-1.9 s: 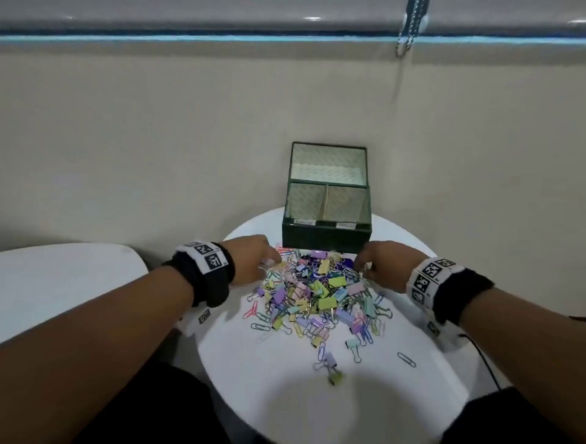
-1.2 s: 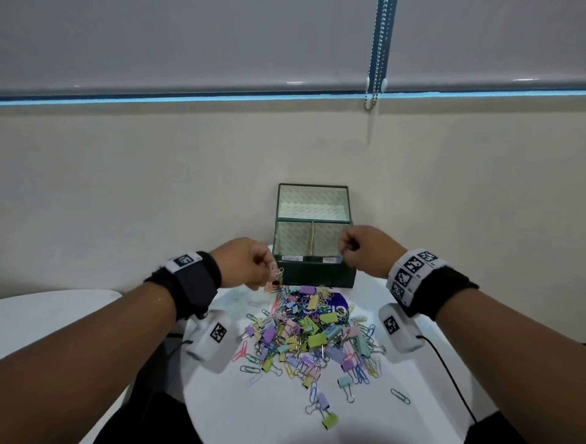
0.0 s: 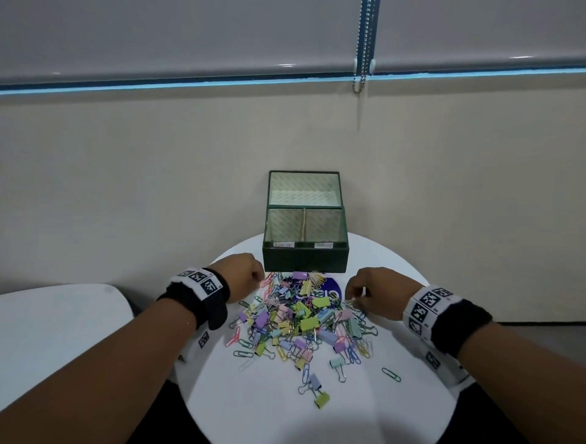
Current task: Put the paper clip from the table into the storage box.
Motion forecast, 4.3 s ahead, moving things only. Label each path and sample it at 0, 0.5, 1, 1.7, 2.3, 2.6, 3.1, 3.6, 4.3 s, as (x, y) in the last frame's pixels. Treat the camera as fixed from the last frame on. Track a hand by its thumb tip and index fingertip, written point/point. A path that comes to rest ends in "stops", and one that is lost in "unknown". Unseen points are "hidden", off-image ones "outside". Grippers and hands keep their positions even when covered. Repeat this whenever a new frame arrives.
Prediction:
left hand: (257, 280)/(261, 282) (251, 272)/(258, 282) (244, 300)/(249, 289) (248, 281)/(250, 280) (283, 227)/(279, 221) (315, 224)/(325, 226) (282, 252)/(284, 252) (239, 302)/(251, 304) (260, 286)/(261, 290)
right hand: (354, 300)/(347, 300) (359, 275)/(344, 273) (358, 285)/(365, 284) (335, 219)/(330, 219) (350, 251)/(345, 254) (364, 296)/(354, 295) (362, 296)/(358, 302) (360, 288)/(367, 297) (357, 287)/(361, 290)

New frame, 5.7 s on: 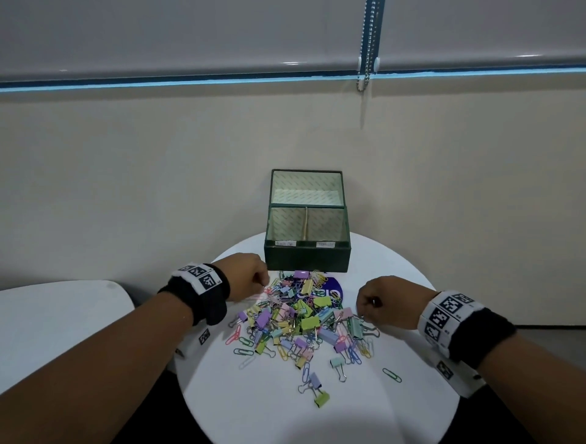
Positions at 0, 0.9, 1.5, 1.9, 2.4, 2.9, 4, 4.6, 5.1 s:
left hand: (261, 285)/(265, 285) (251, 299)/(254, 289) (260, 280)/(256, 277) (261, 280)/(257, 274) (313, 224)/(322, 222) (297, 238)/(304, 237) (253, 271)/(262, 281) (262, 296)/(262, 295) (255, 292)/(257, 298)
right hand: (370, 309)/(364, 318) (365, 305)/(365, 311) (343, 233)/(347, 237) (346, 260)/(350, 260) (404, 345)/(395, 346) (397, 336)/(393, 341) (360, 259)/(352, 252) (329, 289)/(337, 299) (346, 297)/(337, 301)

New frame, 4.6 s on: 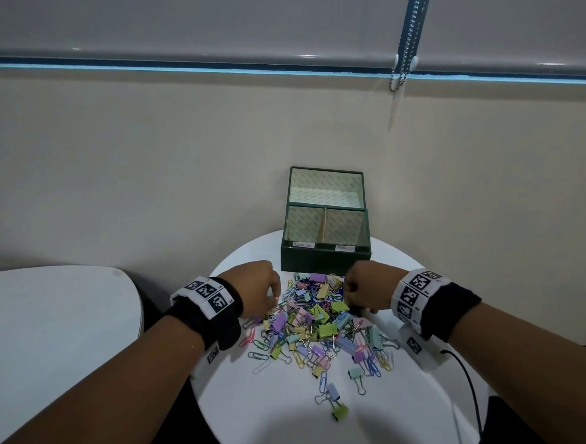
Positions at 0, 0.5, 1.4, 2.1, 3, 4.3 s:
left hand: (278, 297)/(279, 296) (272, 293)/(273, 299) (281, 282)/(278, 287) (342, 227)/(341, 227) (288, 296)/(281, 289) (328, 221)/(332, 224)
right hand: (349, 295)/(357, 306) (366, 305)/(356, 308) (355, 221)/(339, 215) (364, 298)/(334, 283) (353, 291)/(352, 298) (378, 233)/(373, 230)

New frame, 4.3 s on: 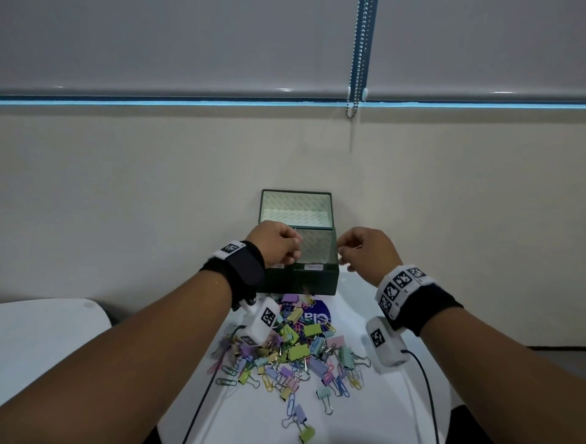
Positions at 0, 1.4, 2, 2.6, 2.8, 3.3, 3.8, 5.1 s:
white paper clip: hidden hidden hidden (284, 251) (310, 244) hidden hidden hidden
left hand: (295, 241)/(300, 244) (248, 293)/(258, 293) (251, 314)/(252, 315) (281, 250)/(281, 251) (305, 244)/(306, 245) (300, 245)/(308, 237) (234, 314)/(235, 316) (252, 292)/(249, 295)
right hand: (343, 251)/(338, 248) (328, 293)/(319, 297) (319, 261)/(318, 265) (328, 305)/(321, 306) (327, 322)/(322, 315) (330, 317)/(326, 314) (336, 305)/(336, 308) (324, 304)/(326, 312)

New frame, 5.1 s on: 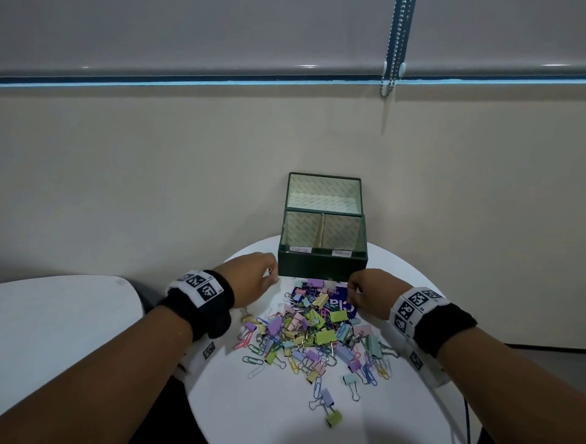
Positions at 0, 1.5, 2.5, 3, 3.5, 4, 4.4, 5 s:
purple binder clip: (315, 283) (300, 285) (287, 287) (279, 289) stops
left hand: (278, 275)/(274, 277) (284, 288)/(294, 288) (293, 297)/(303, 297) (275, 278)/(276, 284) (271, 317)/(287, 301) (274, 316)/(289, 303) (265, 299)/(283, 297) (258, 339)/(245, 341)
right hand: (349, 291)/(352, 299) (332, 240)/(322, 238) (350, 301)/(339, 296) (346, 297)/(336, 299) (346, 303)/(341, 304) (380, 323)/(388, 322) (382, 318)/(386, 320) (395, 335)/(404, 332)

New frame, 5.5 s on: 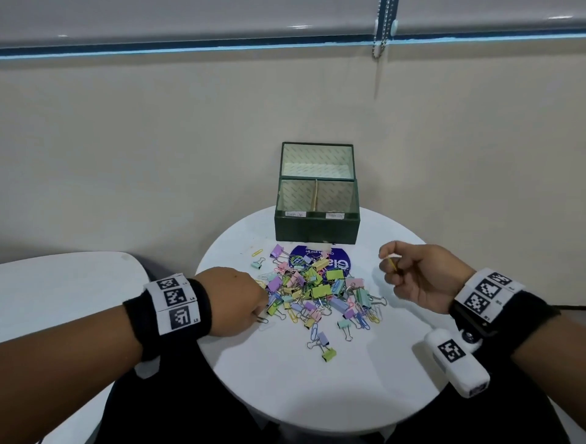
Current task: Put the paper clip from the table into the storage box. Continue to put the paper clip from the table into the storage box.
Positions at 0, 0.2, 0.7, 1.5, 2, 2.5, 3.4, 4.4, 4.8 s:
pale lilac paper clip: (263, 327) (263, 327) (263, 327) (263, 327) (263, 327) (263, 327) (263, 327) (303, 236) (319, 202)
left hand: (257, 309)/(254, 310) (259, 296)/(256, 297) (258, 313)/(252, 314) (255, 325)/(254, 323) (316, 202)/(311, 204) (320, 190)/(326, 179) (259, 296)/(262, 300) (272, 330)/(263, 330) (321, 204)/(314, 213)
right hand: (397, 268)/(387, 258) (374, 304)/(397, 297) (372, 287)/(384, 287) (334, 198)/(323, 192) (362, 301)/(359, 287) (367, 273)/(356, 270) (371, 263)/(369, 265) (355, 269)/(360, 271) (359, 259)/(361, 264)

